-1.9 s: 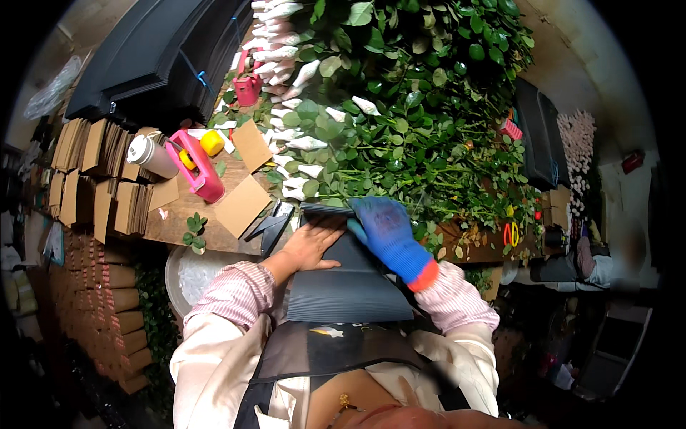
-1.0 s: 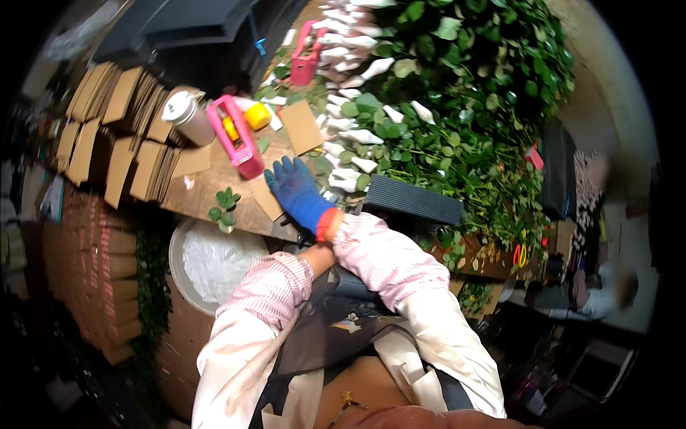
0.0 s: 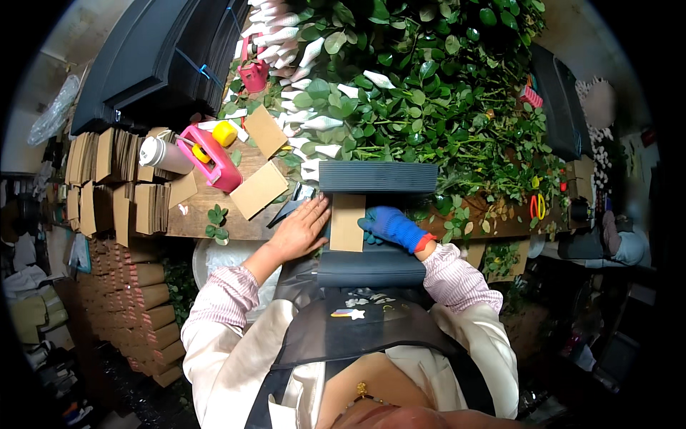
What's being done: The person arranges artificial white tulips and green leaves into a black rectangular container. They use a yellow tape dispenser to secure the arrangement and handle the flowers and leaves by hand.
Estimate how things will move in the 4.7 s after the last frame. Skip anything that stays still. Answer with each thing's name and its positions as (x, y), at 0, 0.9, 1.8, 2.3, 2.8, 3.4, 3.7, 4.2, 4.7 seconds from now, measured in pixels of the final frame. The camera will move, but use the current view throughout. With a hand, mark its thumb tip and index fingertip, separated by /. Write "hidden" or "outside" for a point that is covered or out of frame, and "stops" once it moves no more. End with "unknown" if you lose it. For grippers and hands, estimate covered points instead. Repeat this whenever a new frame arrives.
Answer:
black corrugated wrapping sheet: (370, 255) (385, 229) (370, 263) stops
brown cardboard card: (347, 222) (360, 215) stops
leafy rose stem: hidden (455, 100) (413, 242) (412, 249) (411, 249) (410, 240) (407, 237) (408, 240) (414, 242)
leafy rose stem: hidden hidden hidden (455, 136) (445, 111) (414, 105) hidden hidden hidden
leafy rose stem: hidden hidden hidden hidden hidden hidden (426, 75) (430, 107) (455, 126)
left hand: (327, 237)/(331, 211) (355, 241)/(359, 225) (357, 247)/(359, 233) (358, 255)/(363, 244) (357, 256)/(362, 246) (355, 248)/(361, 238) stops
right hand: (358, 223)/(364, 228) (474, 116)/(475, 100) (458, 177)/(456, 166) (485, 130)/(481, 112) (481, 103)/(479, 86) (435, 76)/(429, 66) (434, 69)/(442, 60) (449, 122)/(445, 102) (477, 138)/(469, 116)

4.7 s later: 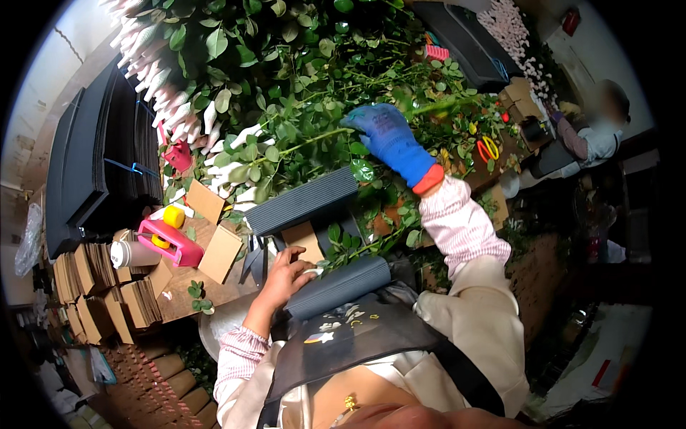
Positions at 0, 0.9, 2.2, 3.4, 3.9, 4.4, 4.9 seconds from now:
leafy rose stem: (334, 133) (367, 229) hidden hidden hidden hidden hidden
left hand: (311, 279)/(311, 269) (311, 274)/(304, 257) (305, 265)/(288, 239) (299, 257)/(289, 242) stops
right hand: (362, 131)/(341, 117) (392, 197)/(388, 189) (397, 207)/(388, 204) (390, 191)/(365, 188) (370, 149)/(363, 135) (360, 127)/(347, 120) (321, 123)/(313, 105)

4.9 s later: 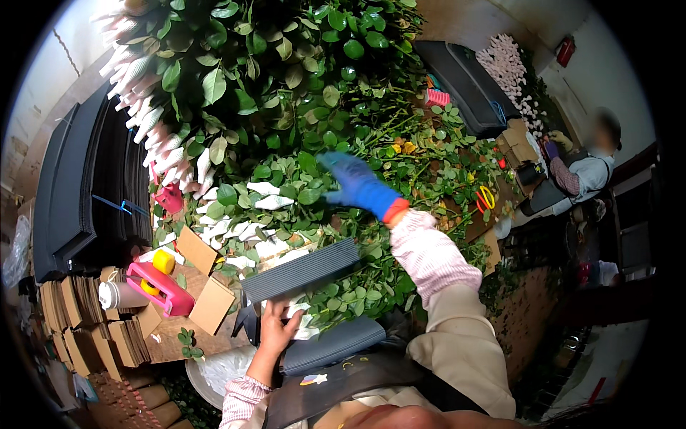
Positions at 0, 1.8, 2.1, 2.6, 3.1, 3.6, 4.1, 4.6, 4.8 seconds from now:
leafy rose stem: hidden (318, 177) (311, 177) (294, 154) (278, 183) (393, 153) (342, 295) hidden hidden
bunch of pink roses: (357, 298) (357, 299) (354, 298) (358, 302) (358, 304) (368, 305) (352, 310) (328, 317) (324, 314)
white mesh bud sleeves: hidden hidden hidden hidden hidden hidden (301, 327) (293, 329) (286, 329)
left hand: (300, 314)/(289, 301) (303, 314)/(292, 302) (301, 313)/(290, 302) (300, 315)/(289, 302) (303, 319)/(291, 307) (307, 323)/(295, 310) (297, 323)/(288, 312) (292, 323)/(283, 314) (272, 314)/(273, 309)
right hand: (331, 180)/(323, 160) (352, 191)/(352, 188) (350, 185)/(350, 176) (338, 153)/(334, 137) (348, 153)/(319, 143) (432, 160)/(414, 147) (396, 280)/(381, 271) (313, 305)/(321, 295) (312, 300)/(321, 291)

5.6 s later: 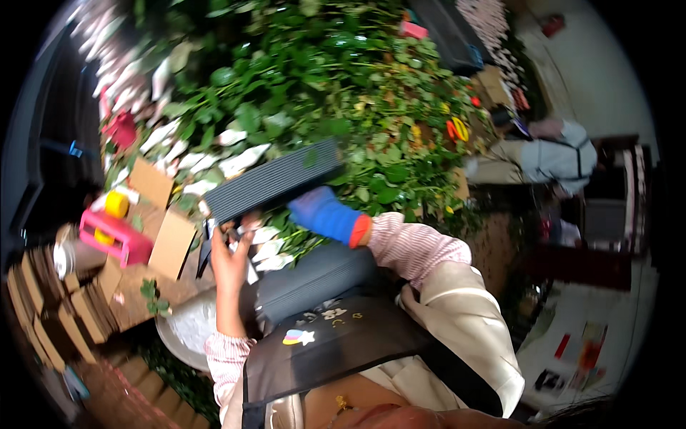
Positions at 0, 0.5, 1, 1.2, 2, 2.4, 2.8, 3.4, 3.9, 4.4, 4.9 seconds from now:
bunch of pink roses: (300, 231) (300, 234) (293, 238) (287, 241) (278, 235) (277, 235) (278, 234) (275, 234) (275, 233) (274, 233) (275, 246)
white mesh bud sleeves: (255, 245) (226, 275) (228, 292) (248, 302) (251, 310) (252, 307) (203, 344) hidden hidden hidden hidden
left hand: (243, 236)/(233, 234) (215, 249)/(214, 254) (221, 268)/(219, 275) (252, 267)/(244, 268) (255, 272)/(253, 269) (237, 286)/(244, 293) (208, 340)/(203, 344) (256, 277)/(236, 247) (267, 276)/(236, 243) (270, 275)/(240, 241) (266, 262)/(242, 241)
right hand: (293, 218)/(292, 207) (290, 227)/(296, 213) (291, 237)/(286, 209) (291, 244)/(285, 207) (286, 261)/(286, 252) (286, 260)/(284, 254) (288, 260)/(291, 255) (285, 257)/(286, 252) (282, 265)/(283, 259) (277, 257)/(278, 246) (270, 247)/(273, 233)

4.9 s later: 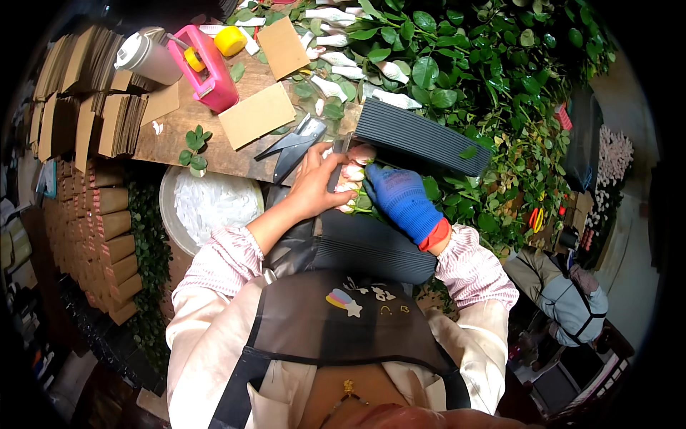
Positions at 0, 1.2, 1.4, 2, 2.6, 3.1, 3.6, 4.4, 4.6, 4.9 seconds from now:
bunch of pink roses: (372, 188) (361, 200) (355, 199) (374, 198) (384, 193) (381, 200) (378, 199) (385, 203) (386, 206) (384, 218)
left hand: (352, 195)/(346, 160) (344, 187)/(342, 166) (345, 187)/(338, 161) (359, 172)/(347, 157) (363, 169)/(352, 155) (348, 178)/(340, 154) (351, 183)/(341, 157) (362, 173)/(350, 158) stops
right hand: (365, 185)/(376, 176) (364, 185)/(364, 174) (361, 181)/(365, 172) (372, 181)/(377, 167) (384, 167)/(392, 161) (378, 188)/(378, 177) (373, 175)/(382, 167) (386, 169)/(390, 167) (388, 167)/(389, 165) (385, 175)/(385, 172)

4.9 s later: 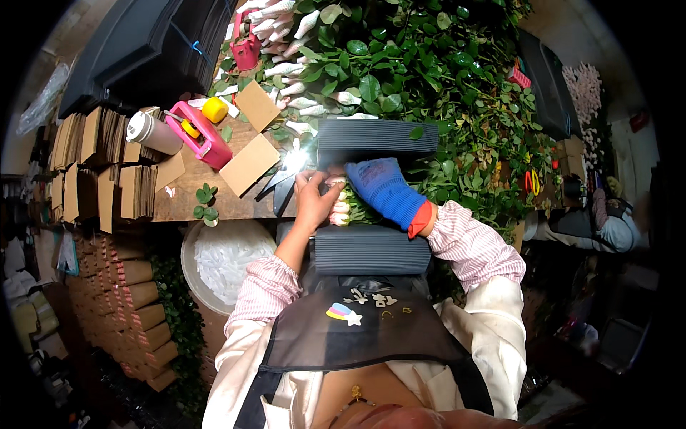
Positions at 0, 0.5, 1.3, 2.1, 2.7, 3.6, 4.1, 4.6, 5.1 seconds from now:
black corrugated wrapping sheet: hidden hidden (113, 39) (371, 140) (375, 132) (365, 127) (380, 134) (373, 132) (378, 128)
brown cardboard card: (250, 164) (250, 164) (250, 164) (250, 164) (250, 164) (248, 168) (257, 162) (358, 195) (352, 197)
bunch of pink roses: (362, 208) (362, 200) (376, 184) hidden hidden hidden hidden hidden hidden
left hand: (340, 186)/(329, 177) (341, 184)/(326, 174) (125, 47)/(129, 31) (325, 190)/(320, 199) (356, 198)/(366, 173) (354, 213)/(357, 188) (356, 219)/(360, 203) (348, 208)/(354, 188) (350, 198)/(346, 192)
right hand: (356, 176)/(357, 175) (346, 181)/(346, 174) (378, 224)/(365, 198) (419, 207)/(430, 201) (376, 216)/(367, 209) (244, 188)/(229, 168) (245, 188)/(225, 173) (353, 196)/(361, 201) (363, 196)/(380, 196)

